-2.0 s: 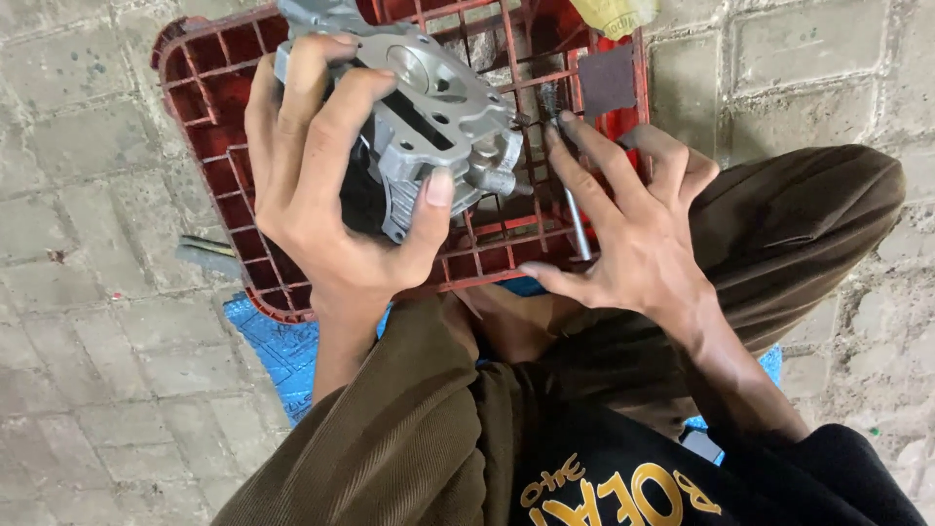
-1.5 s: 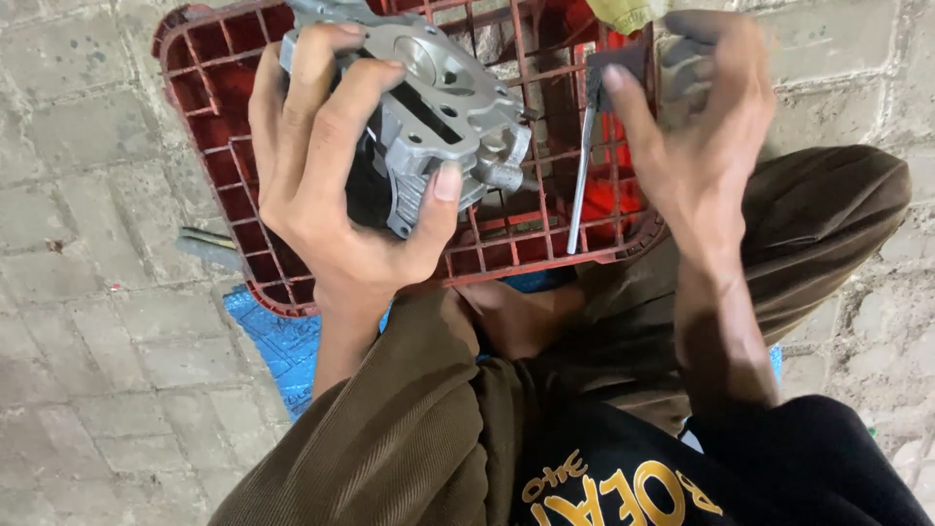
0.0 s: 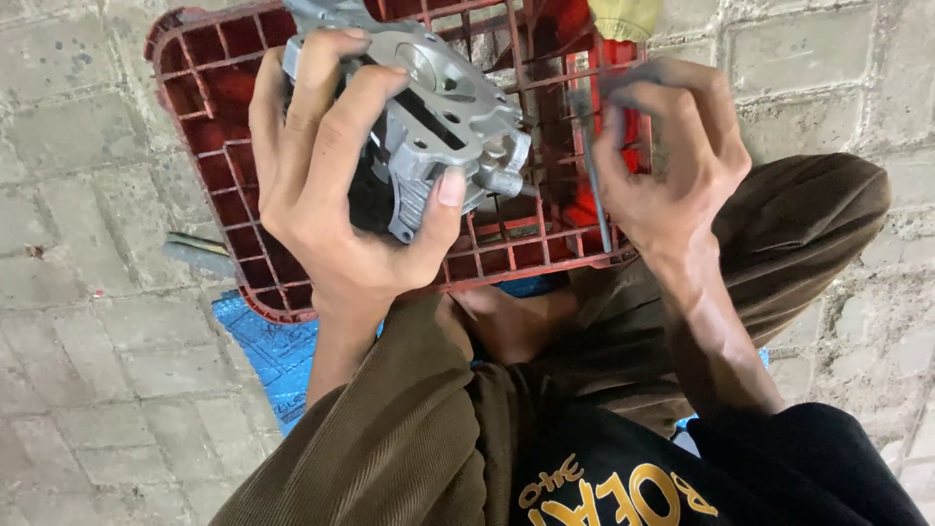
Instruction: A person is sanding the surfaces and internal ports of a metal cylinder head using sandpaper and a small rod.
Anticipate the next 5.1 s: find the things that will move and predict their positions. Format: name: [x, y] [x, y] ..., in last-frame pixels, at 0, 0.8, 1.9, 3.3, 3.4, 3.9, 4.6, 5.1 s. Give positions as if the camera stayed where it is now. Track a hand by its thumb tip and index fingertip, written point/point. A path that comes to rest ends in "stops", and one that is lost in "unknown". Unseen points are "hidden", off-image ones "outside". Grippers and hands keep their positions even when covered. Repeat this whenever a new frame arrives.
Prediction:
gray metal cylinder head: [416, 117] [414, 122] [413, 130] [411, 127] [406, 124] [402, 124] stops
dark sandpaper piece: [625, 85] [526, 196] [494, 188] [490, 180] [480, 181] [485, 186] [589, 167] [533, 169]
small metal rod with wire brush tip: [593, 169] [558, 188] stops
right hand: [614, 111]/[615, 97] [535, 197]/[535, 189] [530, 185]/[516, 170] [511, 169]/[497, 163] [501, 168]/[491, 166] [523, 176]/[502, 166] [596, 167]/[615, 158] [533, 167]/[553, 145]

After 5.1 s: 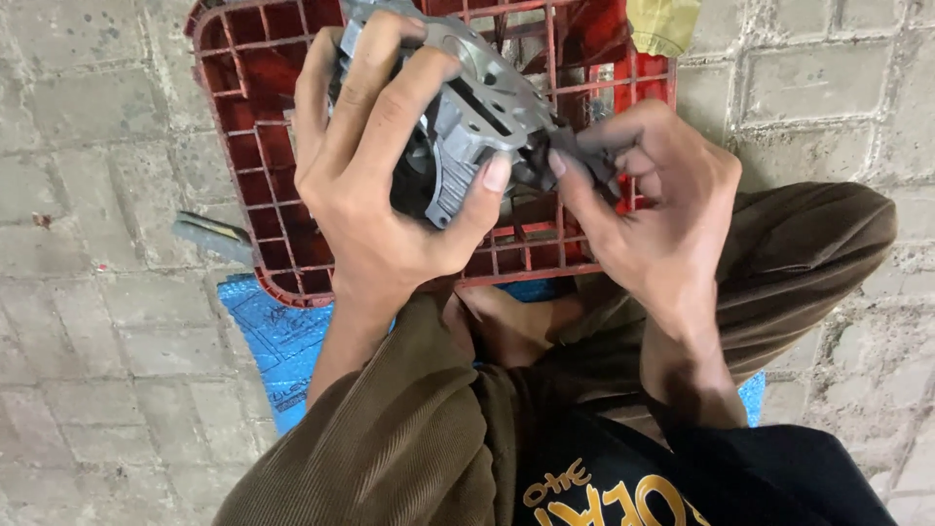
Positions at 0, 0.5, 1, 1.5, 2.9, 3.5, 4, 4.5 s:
dark sandpaper piece: [576, 158] [621, 143] [566, 184] [535, 172] [575, 182] [553, 175] [527, 177] [547, 200]
right hand: [561, 164]/[584, 143] [613, 139]/[643, 126] [559, 191]/[563, 166] [548, 171]/[541, 154] [566, 186]/[581, 163] [549, 173]/[550, 154] [550, 185]/[538, 169] [532, 204]/[544, 182]

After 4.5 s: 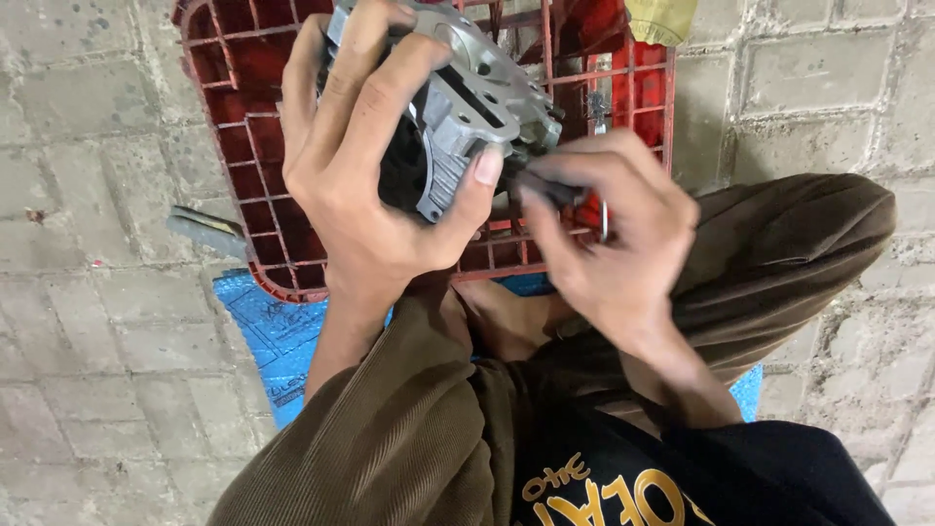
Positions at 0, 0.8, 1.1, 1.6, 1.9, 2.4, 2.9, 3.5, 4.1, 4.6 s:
dark sandpaper piece: [544, 186] [527, 187] [530, 183] [516, 183] [510, 190] [510, 173] [555, 213] [548, 171] [529, 157] [582, 148]
right hand: [527, 190]/[539, 166] [530, 185]/[525, 175] [527, 200]/[528, 183] [528, 182]/[521, 182] [525, 198]/[518, 197] [523, 182]/[510, 173] [547, 212]/[561, 205] [539, 166]/[555, 176] [518, 164]/[547, 167] [578, 154]/[603, 168]

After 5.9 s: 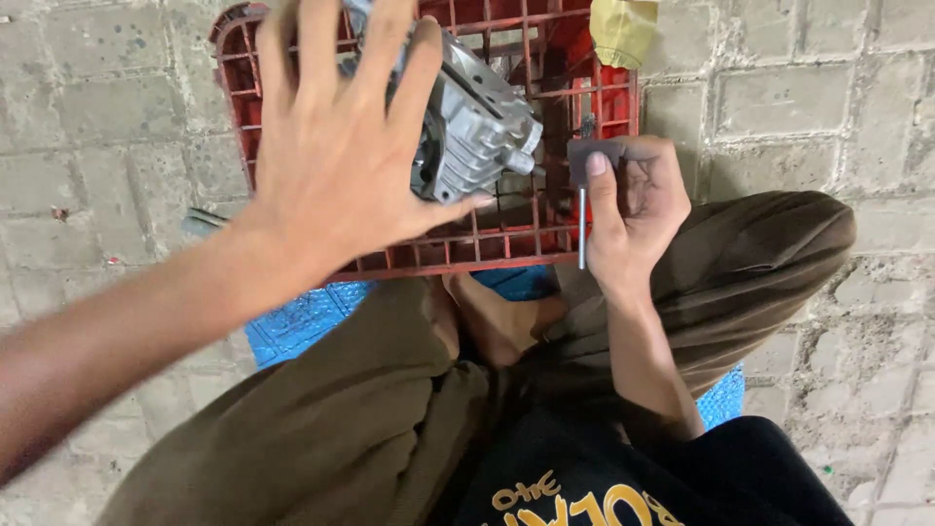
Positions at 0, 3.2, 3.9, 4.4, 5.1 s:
gray metal cylinder head: [446, 105] hidden [364, 186] [442, 211] [328, 191]
dark sandpaper piece: [593, 158] [599, 178] [592, 174] [588, 172] [588, 180]
right hand: [595, 160]/[606, 155] [604, 181]/[621, 178] [601, 173]/[614, 178] [595, 170]/[608, 176] [596, 178]/[607, 175]

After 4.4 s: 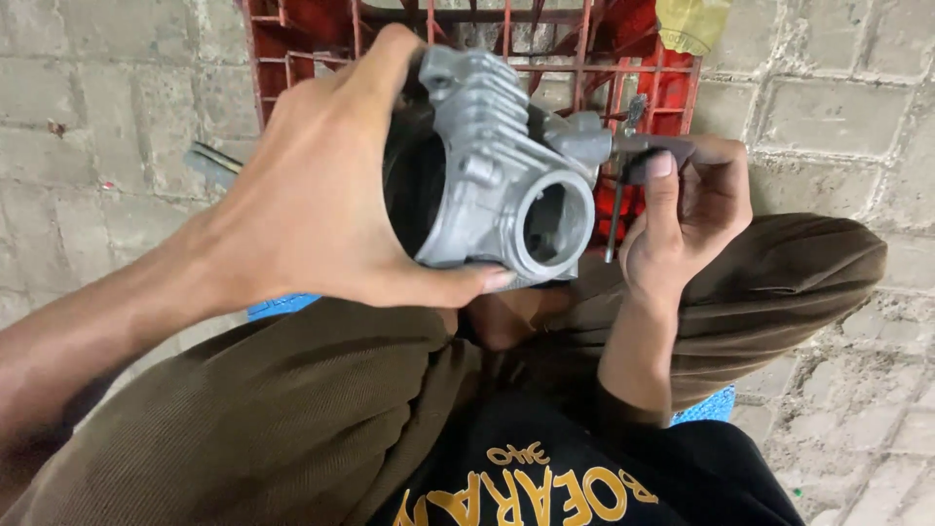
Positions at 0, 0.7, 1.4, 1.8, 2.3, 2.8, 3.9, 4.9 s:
gray metal cylinder head: [497, 172] [371, 128] [458, 152] [459, 148] [453, 136] [447, 128] [449, 136] [451, 138]
dark sandpaper piece: [654, 156] [654, 165] [647, 165] [654, 161] [652, 153] [636, 146] [571, 128] [579, 127]
left hand: [486, 262]/[423, 90] [357, 194]/[323, 8] [466, 216]/[398, 69] [465, 224]/[426, 53] [440, 229]/[379, 11] [413, 238]/[401, 44] [402, 229]/[405, 77] [400, 229]/[409, 93]
right hand: [663, 156]/[676, 165] [664, 164]/[676, 163] [658, 163]/[670, 168] [664, 158]/[674, 160] [659, 153]/[673, 152] [640, 142]/[660, 127] [550, 137]/[588, 138] [553, 139]/[586, 155]

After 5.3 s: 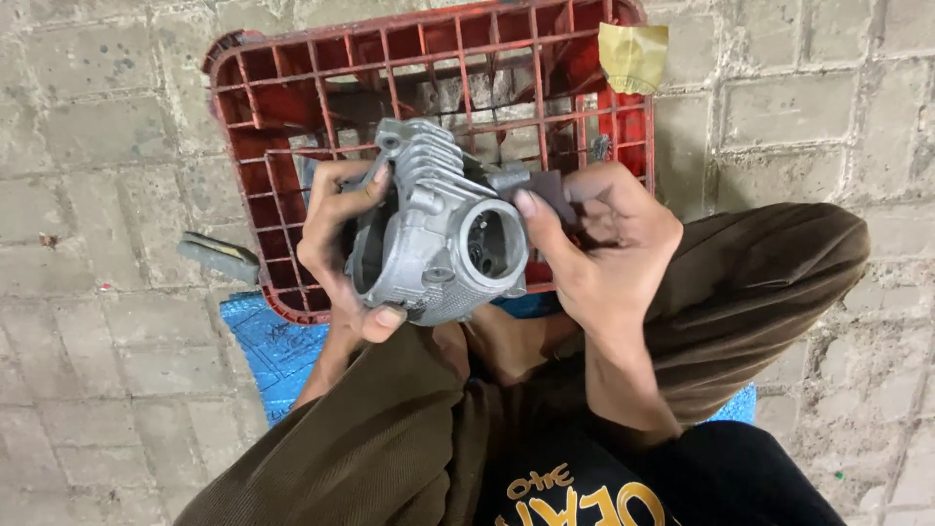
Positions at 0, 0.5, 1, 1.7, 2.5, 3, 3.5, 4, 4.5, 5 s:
right hand: [527, 205]/[557, 215] [533, 214]/[561, 225] [533, 209]/[566, 222] [535, 225]/[558, 213] [519, 209]/[533, 202] [521, 206]/[523, 204] [538, 214]/[538, 203] [541, 210]/[546, 202] [524, 201]/[536, 207] [520, 193]/[526, 198]

